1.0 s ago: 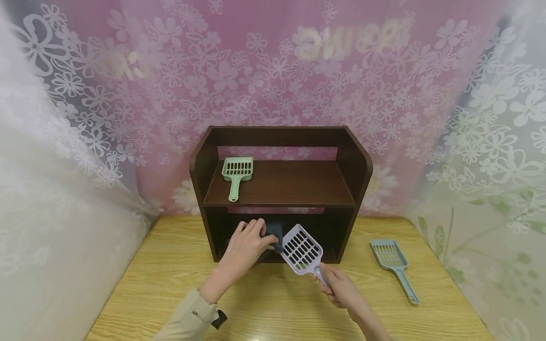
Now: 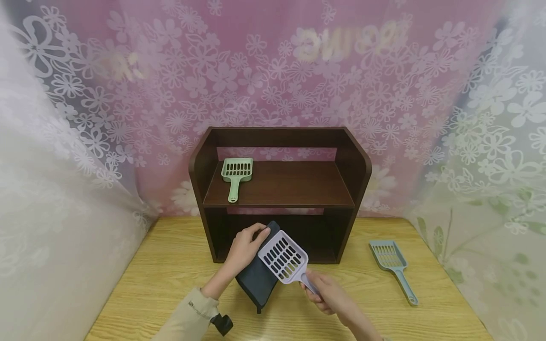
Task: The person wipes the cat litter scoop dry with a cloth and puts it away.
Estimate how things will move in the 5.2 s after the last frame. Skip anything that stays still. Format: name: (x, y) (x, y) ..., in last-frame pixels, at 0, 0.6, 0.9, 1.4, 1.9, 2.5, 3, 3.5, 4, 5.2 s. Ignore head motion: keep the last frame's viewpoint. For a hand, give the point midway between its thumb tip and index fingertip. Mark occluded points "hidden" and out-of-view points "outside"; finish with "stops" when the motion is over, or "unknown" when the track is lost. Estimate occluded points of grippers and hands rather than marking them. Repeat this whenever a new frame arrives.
purple litter scoop: (289, 263) (289, 270) (295, 263) (289, 270) (286, 280) (277, 287) (282, 283) (292, 279) (305, 262) (302, 245)
dark blue-gray cloth: (259, 270) (259, 272) (259, 278) (253, 277) (253, 273) (272, 271) (257, 271) (252, 272) (256, 270) (288, 274)
left hand: (276, 230) (279, 234) (277, 240) (276, 239) (289, 246) (305, 264) (292, 251) (278, 244) (272, 239) (287, 247)
right hand: (309, 281) (310, 284) (316, 279) (313, 284) (312, 288) (302, 290) (306, 287) (318, 286) (326, 277) (312, 263)

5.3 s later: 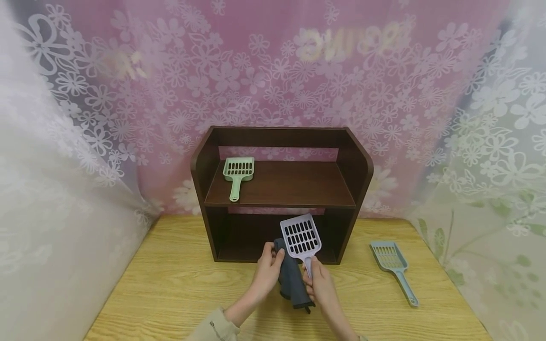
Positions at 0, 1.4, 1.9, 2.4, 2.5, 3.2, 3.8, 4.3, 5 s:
purple litter scoop: (304, 244) (297, 259) (289, 273) (300, 264) (303, 261) (311, 241) (298, 191) (288, 176) (280, 173)
dark blue-gray cloth: (290, 276) (269, 274) (267, 271) (266, 276) (265, 277) (260, 275) (254, 277) (252, 280) (250, 283)
left hand: (289, 249) (282, 238) (285, 235) (284, 242) (284, 243) (279, 247) (276, 255) (273, 256) (272, 260)
right hand: (313, 262) (317, 279) (313, 289) (323, 280) (326, 278) (332, 259) (313, 209) (297, 186) (288, 183)

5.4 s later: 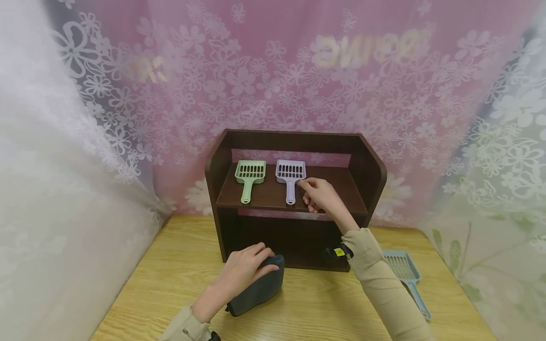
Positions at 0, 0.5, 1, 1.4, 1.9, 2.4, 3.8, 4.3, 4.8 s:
blue litter scoop: (406, 275) (406, 275) (406, 275) (406, 275) (406, 275) (405, 273) (382, 281) (365, 288) (323, 283)
dark blue-gray cloth: (259, 286) (263, 285) (271, 280) (273, 283) (270, 283) (270, 284) (271, 284) (273, 281) (278, 272)
left hand: (282, 263) (286, 263) (292, 260) (295, 261) (292, 262) (292, 263) (293, 263) (295, 259) (302, 248)
right hand: (304, 185) (325, 192) (359, 223) (390, 245) (428, 270) (418, 282) (393, 296) (376, 304) (337, 298)

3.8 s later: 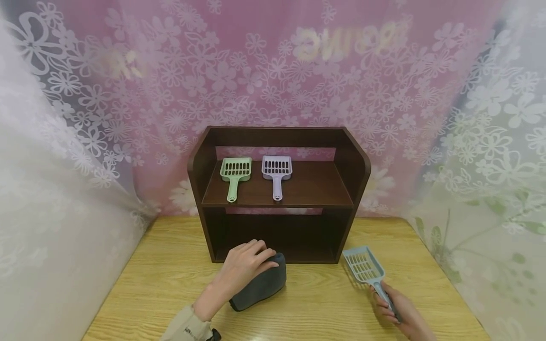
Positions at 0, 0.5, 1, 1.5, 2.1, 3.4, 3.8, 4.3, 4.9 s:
blue litter scoop: (369, 274) (352, 282) (311, 280) (300, 269) (296, 269) (299, 268) (297, 271) (299, 267) (306, 263)
dark blue-gray cloth: (261, 282) (263, 278) (267, 270) (271, 245) (270, 246) (259, 273) (262, 264) (270, 245) (272, 245)
left hand: (282, 259) (284, 255) (291, 244) (307, 261) (304, 262) (284, 250) (288, 237) (308, 258) (301, 268)
right hand: (380, 285) (364, 294) (327, 290) (312, 279) (309, 280) (317, 279) (315, 281) (312, 276) (319, 272)

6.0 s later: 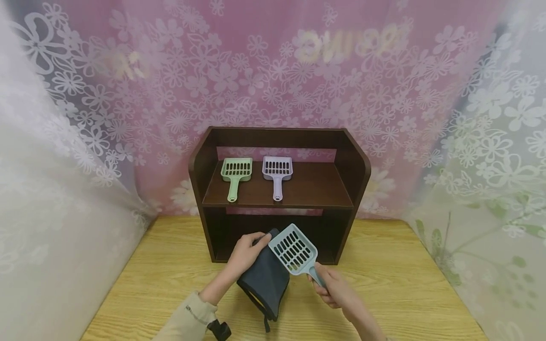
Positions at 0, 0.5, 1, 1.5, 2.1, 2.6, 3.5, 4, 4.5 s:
blue litter scoop: (299, 258) (288, 270) (299, 259) (288, 275) (276, 296) (285, 290) (311, 267) (304, 261) (306, 251)
dark blue-gray cloth: (265, 275) (261, 273) (261, 278) (255, 276) (269, 277) (255, 276) (259, 275) (271, 265) (287, 270)
left hand: (277, 236) (279, 234) (278, 240) (279, 241) (298, 268) (289, 256) (278, 244) (280, 232) (288, 240)
right hand: (316, 273) (308, 285) (318, 273) (311, 287) (300, 297) (307, 292) (331, 281) (318, 277) (314, 266)

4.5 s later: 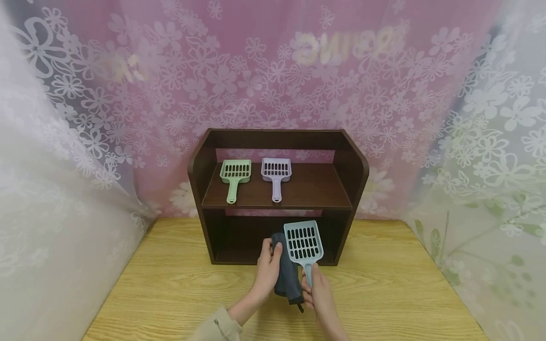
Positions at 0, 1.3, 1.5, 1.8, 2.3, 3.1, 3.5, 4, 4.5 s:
blue litter scoop: (305, 252) (291, 278) (292, 277) (299, 265) (312, 253) (325, 207) (322, 181) (319, 172) hidden
dark blue-gray cloth: (287, 271) (267, 277) (266, 277) (266, 276) (266, 276) (266, 278) (263, 280) (255, 285) hidden
left hand: (287, 241) (284, 241) (284, 242) (283, 242) (280, 246) (284, 253) (281, 256) (273, 260) unknown
right hand: (313, 267) (311, 293) (313, 291) (318, 282) (331, 270) (338, 224) (336, 198) (328, 184) unknown

